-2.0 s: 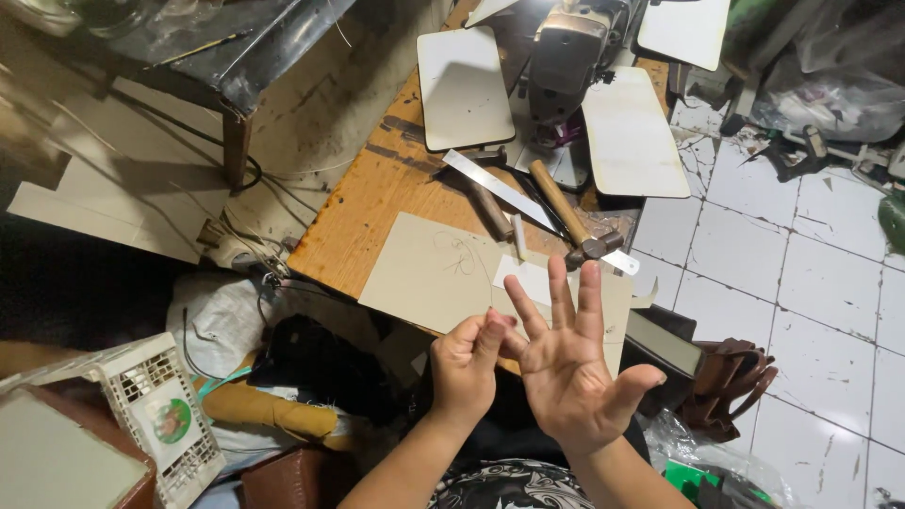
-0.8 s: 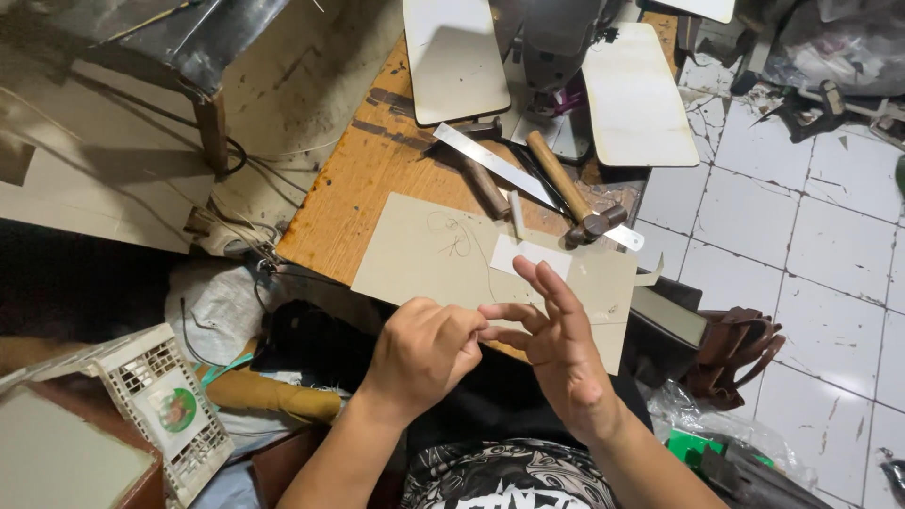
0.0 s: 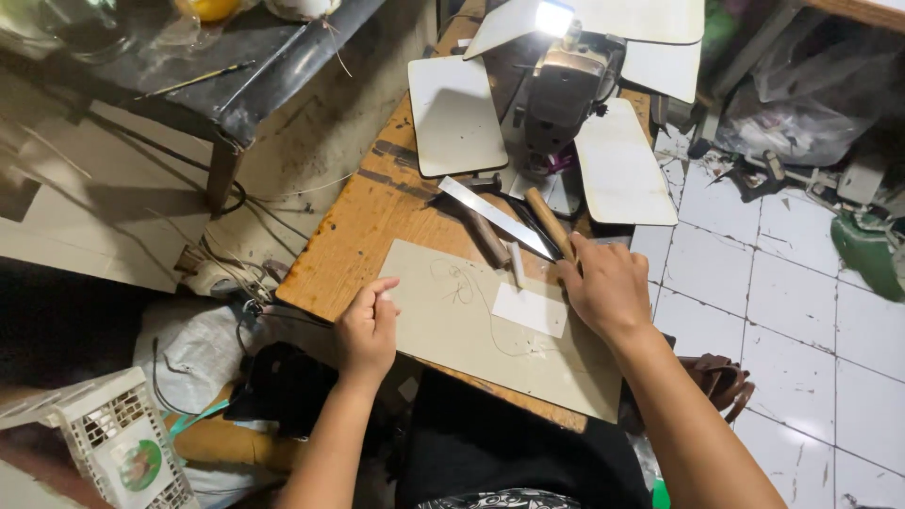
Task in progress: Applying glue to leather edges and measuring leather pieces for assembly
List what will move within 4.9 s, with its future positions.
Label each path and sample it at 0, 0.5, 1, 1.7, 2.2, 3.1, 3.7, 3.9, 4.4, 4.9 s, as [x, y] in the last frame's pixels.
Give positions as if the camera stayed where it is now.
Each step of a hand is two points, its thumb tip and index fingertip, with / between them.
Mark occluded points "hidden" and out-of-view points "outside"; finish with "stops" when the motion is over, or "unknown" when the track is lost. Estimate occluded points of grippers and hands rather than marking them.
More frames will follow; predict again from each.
ball-peen hammer with light wooden handle: [554, 229] [500, 221] [374, 211] [381, 230] stops
steel ruler: [526, 236] [526, 236] [526, 236] [519, 235] [495, 331] [505, 344] [529, 347] [516, 346] stops
small white stick: [518, 264] [518, 264] [518, 264] [518, 264] [518, 264] [518, 264] [518, 264] [518, 264] [605, 275] [696, 386]
left hand: [381, 297]/[394, 284] [398, 291]/[389, 281] [375, 283]/[374, 269] [384, 289]/[382, 275] [346, 280]/[343, 268] [144, 126]/[152, 100] [516, 349]/[529, 346] [513, 331]/[516, 310] [504, 331]/[510, 297] [511, 330]/[509, 295]
right hand: [563, 267]/[574, 237] [507, 256]/[507, 221] [382, 251]/[385, 221] [529, 257]/[531, 237] [510, 347]/[494, 330] [581, 373]/[578, 345] [602, 329]/[592, 300] [526, 298]/[534, 271] [607, 290]/[615, 250] [713, 392]/[724, 382]

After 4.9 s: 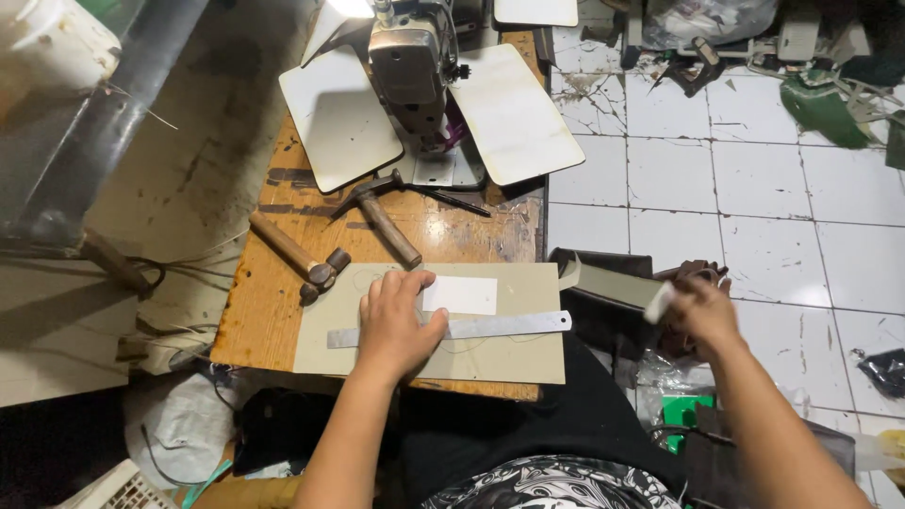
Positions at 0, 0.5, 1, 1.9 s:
ball-peen hammer with light wooden handle: [297, 256] [297, 256] [297, 256] [314, 265]
cobbler's hammer with dark handle: [382, 222] [382, 222] [363, 216] [327, 239]
thin gold pen refill: hidden [517, 321] [478, 300] [471, 304]
left hand: [441, 314]/[431, 280] [440, 301]/[413, 245] [385, 259]/[361, 237] [293, 262]/[299, 241]
right hand: [674, 304]/[684, 290] [512, 305]/[502, 287] [478, 312]/[475, 280] [474, 313]/[473, 279]

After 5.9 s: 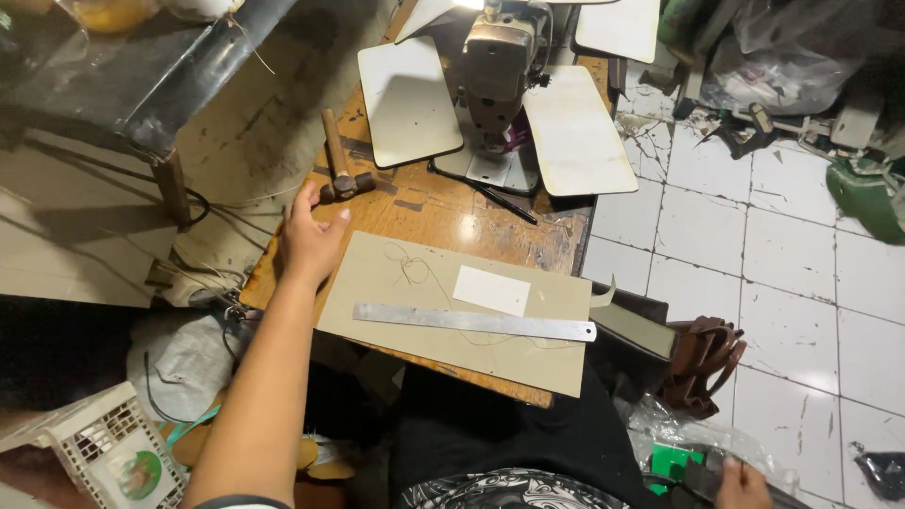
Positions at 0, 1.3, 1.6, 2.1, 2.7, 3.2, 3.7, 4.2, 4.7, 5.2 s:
steel ruler: [474, 321] [474, 321] [474, 321] [474, 321] [474, 321] [474, 321] [481, 315] [572, 263] [489, 317] [489, 316]
thin gold pen refill: hidden hidden hidden hidden hidden [522, 424] [534, 342] [653, 315] [548, 323] [539, 321]
dark brown leather panel with white backing: [578, 131] [578, 131] [579, 132] [653, 142] [669, 291] [313, 344] [304, 398] [416, 393] [423, 383] [411, 367]
left hand: [346, 217]/[313, 184] [378, 281]/[361, 250] [372, 277]/[360, 250] [368, 277]/[358, 252] [434, 355]/[447, 309] [280, 414]/[267, 351] [264, 462]/[250, 414] [381, 411]/[385, 384] [387, 395]/[353, 359] [431, 381]/[395, 326]
right hand: [722, 441]/[722, 453] [588, 217]/[601, 199] [613, 203]/[598, 170] [727, 173]/[731, 151] [767, 390]/[766, 364] [520, 390]/[503, 369] [539, 342]/[535, 329] [641, 302]/[639, 297] [544, 325]/[547, 310] [532, 324]/[543, 317]

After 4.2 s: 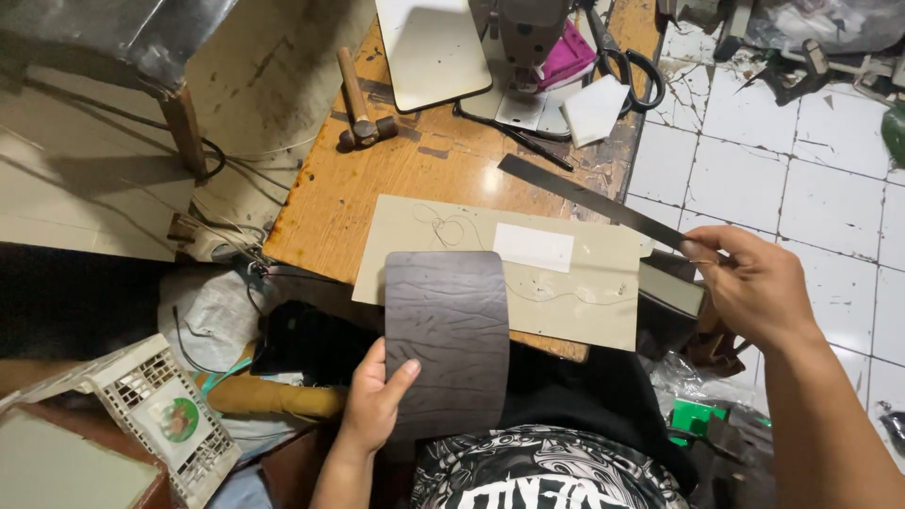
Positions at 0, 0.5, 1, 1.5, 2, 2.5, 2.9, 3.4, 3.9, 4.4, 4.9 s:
steel ruler: [611, 209] [521, 268] [524, 268] stops
thin gold pen refill: [700, 263] [584, 273] [573, 271] [579, 270] [584, 279] [578, 290] stops
dark brown leather panel with white backing: [447, 344] [454, 334] [444, 317] [438, 306] [445, 300] [451, 299] [451, 301] [445, 302] [437, 302] [443, 301] [456, 296]
left hand: [411, 361]/[413, 335] [415, 346]/[380, 310] [462, 332]/[423, 276] [464, 325]/[421, 268] [463, 323]/[425, 268] [468, 331]/[428, 269] [468, 334]/[428, 270] [466, 331]/[426, 270] [464, 327]/[422, 269] [465, 325]/[425, 268] [478, 323]/[438, 262]
right hand: [688, 249]/[685, 244] [580, 275]/[583, 260] [567, 274]/[577, 267] [567, 276]/[576, 266] [576, 277]/[579, 263] [571, 276]/[581, 268] [569, 274]/[580, 268] [583, 278]/[583, 267] [573, 275]/[581, 266] stops

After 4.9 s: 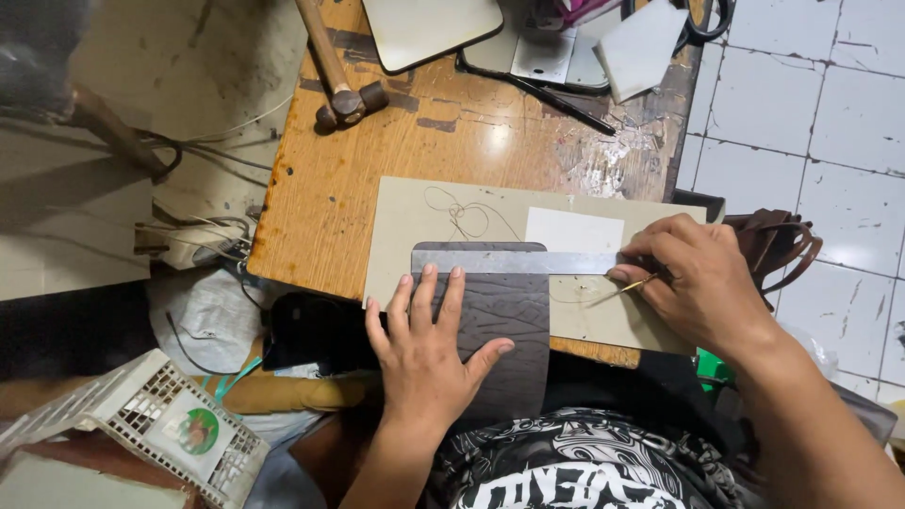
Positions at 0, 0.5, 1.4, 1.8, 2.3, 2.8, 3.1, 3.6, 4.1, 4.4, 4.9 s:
steel ruler: [554, 263] [556, 263] [539, 261] [492, 261] [491, 261] [512, 261] [507, 260] [486, 262] [477, 261] stops
thin gold pen refill: [625, 288] [629, 282] [597, 250] [525, 242] [525, 236] [534, 215] [533, 239] [525, 247] [518, 253] stops
right hand: [617, 275]/[623, 252] [620, 269]/[631, 255] [563, 239]/[551, 253] [504, 257]/[497, 246] [507, 244]/[503, 234] [539, 238]/[553, 164] [516, 248]/[517, 236] [501, 250]/[497, 243] [496, 259]/[493, 256] stops

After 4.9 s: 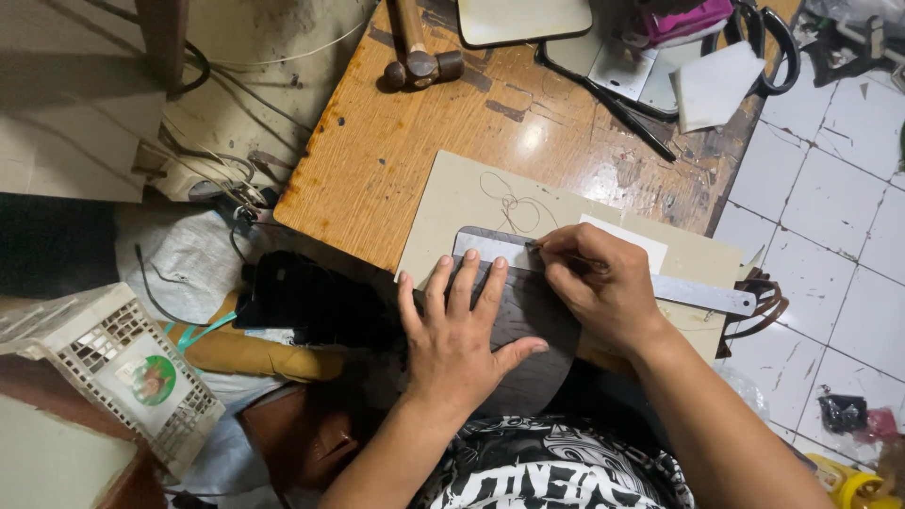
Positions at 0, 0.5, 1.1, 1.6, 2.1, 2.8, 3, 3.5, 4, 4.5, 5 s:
steel ruler: [532, 259] [538, 259] [658, 286] [621, 280] [615, 274] [708, 249] [672, 275] [646, 280] [689, 254] [667, 258] [660, 296]
thin gold pen refill: [573, 257] [572, 255] [568, 259] [640, 315] [626, 297] [757, 314] [713, 318] [686, 319] [743, 310] [709, 300] [680, 313]
dark brown leather panel with white backing: [518, 320] [519, 320] [528, 324] [529, 330] [525, 329] [511, 354] [521, 360] [557, 400] [438, 314] [466, 359] [536, 416]
left hand: [547, 343]/[501, 262] [549, 344]/[503, 262] [553, 342]/[510, 266] [547, 341]/[508, 269] [528, 332]/[474, 268] [466, 340]/[441, 320] [475, 348]/[455, 300] [540, 395]/[540, 358] [410, 414]/[389, 368] [368, 467]/[402, 394] [478, 449]/[503, 417]
right hand: [552, 258]/[548, 254] [553, 256]/[549, 254] [559, 259]/[556, 255] [640, 291]/[635, 261] [626, 293]/[629, 269] [741, 302]/[727, 284] [719, 312]/[698, 297] [692, 313]/[674, 295] [727, 302]/[711, 287] [687, 303]/[702, 272] [664, 319]/[668, 294]

